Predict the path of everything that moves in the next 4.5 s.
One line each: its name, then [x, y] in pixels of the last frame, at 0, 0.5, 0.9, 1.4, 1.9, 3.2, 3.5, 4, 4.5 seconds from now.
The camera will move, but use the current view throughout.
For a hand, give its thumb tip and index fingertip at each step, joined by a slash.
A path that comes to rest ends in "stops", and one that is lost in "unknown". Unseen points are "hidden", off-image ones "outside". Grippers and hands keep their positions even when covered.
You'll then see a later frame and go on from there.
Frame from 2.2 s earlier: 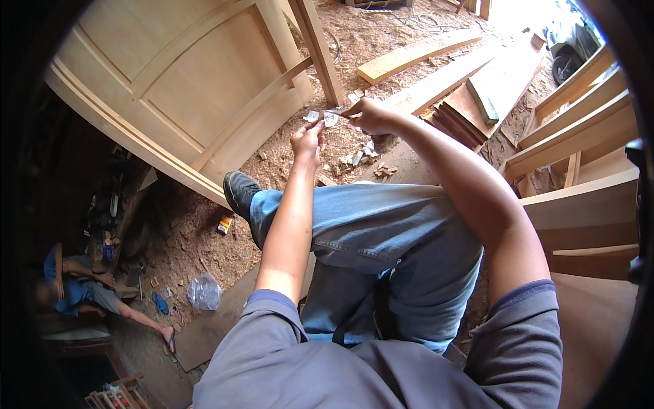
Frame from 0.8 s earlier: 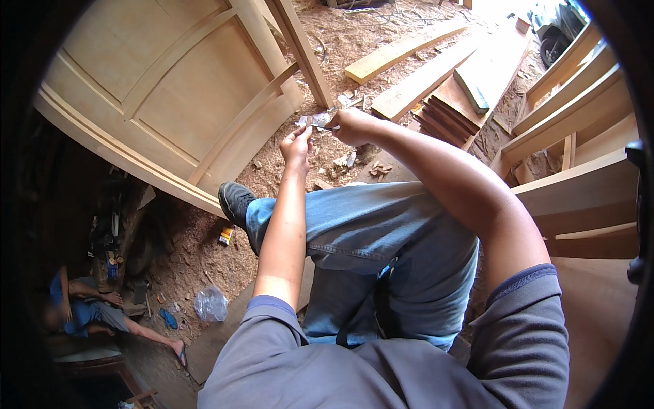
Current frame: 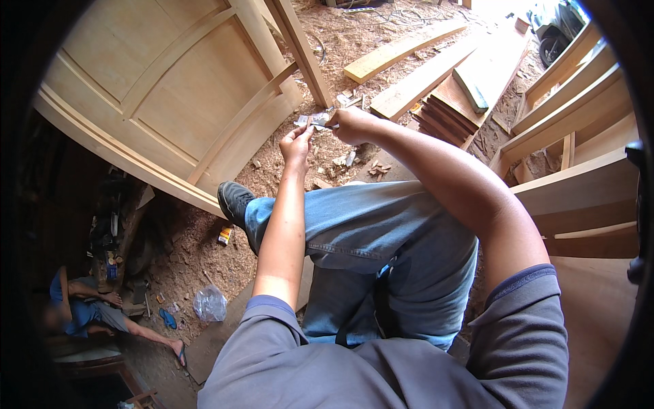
small metal-bladed knife: [324, 127] [324, 128] [327, 122] [323, 129] [324, 128] [333, 130] [346, 132] [339, 124] [338, 126]
small dark wood piece: [309, 122] [309, 123] [315, 124] [309, 128] [311, 124] [315, 135] [324, 137] [319, 129] [328, 127]
left hand: [311, 126]/[308, 127] [312, 128]/[309, 128] [317, 130]/[313, 128] [311, 129]/[309, 129] [312, 128]/[310, 129] [321, 135]/[319, 134] [335, 139]/[331, 136] [329, 132]/[326, 128] [335, 130]/[332, 128]
right hand: [343, 130]/[334, 131] [341, 130]/[335, 132] [341, 128]/[334, 128] [341, 131]/[337, 133] [342, 132]/[340, 132] [344, 134]/[331, 131] [358, 137]/[353, 133] [354, 133]/[344, 122] [348, 131]/[339, 124]

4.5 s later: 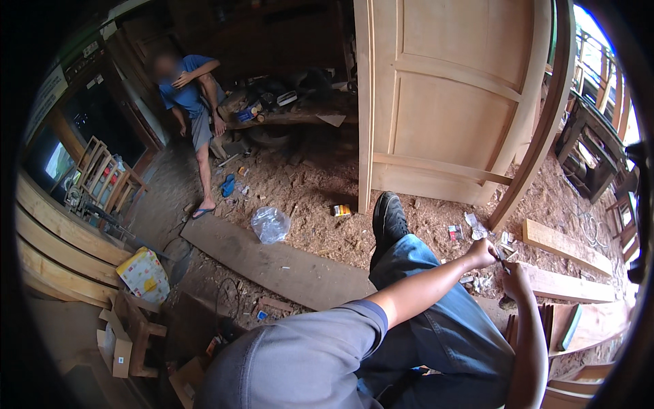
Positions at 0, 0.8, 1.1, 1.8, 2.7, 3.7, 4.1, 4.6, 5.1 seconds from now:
small dark wood piece: [494, 253] [490, 245] [493, 250] [491, 249] [487, 242] [484, 235] [485, 236] [489, 236] [491, 239]
left hand: [494, 260]/[494, 256] [493, 250]/[491, 249] [494, 252]/[493, 249] [493, 252]/[492, 250] [490, 247]/[490, 244] [488, 238]/[489, 235] [488, 240]/[489, 237] [490, 240]/[490, 238] [493, 244]/[493, 242]

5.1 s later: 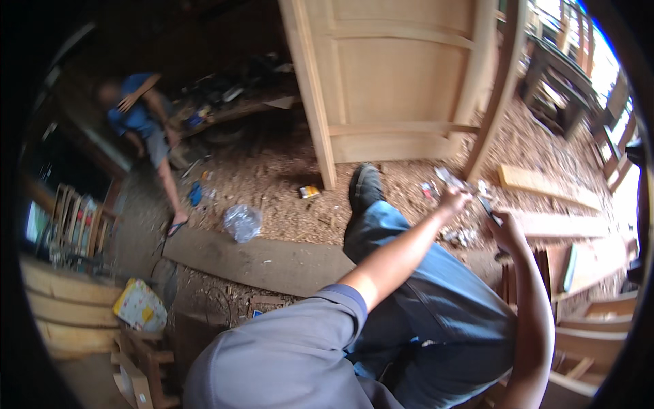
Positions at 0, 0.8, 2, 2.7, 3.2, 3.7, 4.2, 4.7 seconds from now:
small dark wood piece: [466, 191] [475, 201] [470, 196] [469, 199] [470, 201] [466, 195] [463, 190] [461, 191]
left hand: [469, 196]/[469, 194] [477, 207]/[479, 204] [472, 193]/[473, 197] [469, 193]/[470, 201] [470, 194]/[470, 202] [472, 196]/[473, 195] [465, 192]/[468, 193] [465, 193]/[466, 191]
right hand: [490, 223]/[490, 214] [493, 225]/[495, 214] [489, 221]/[487, 208] [489, 221]/[488, 207] [489, 223]/[488, 209] [488, 223]/[485, 210] [488, 222]/[480, 206] [482, 219]/[478, 203]

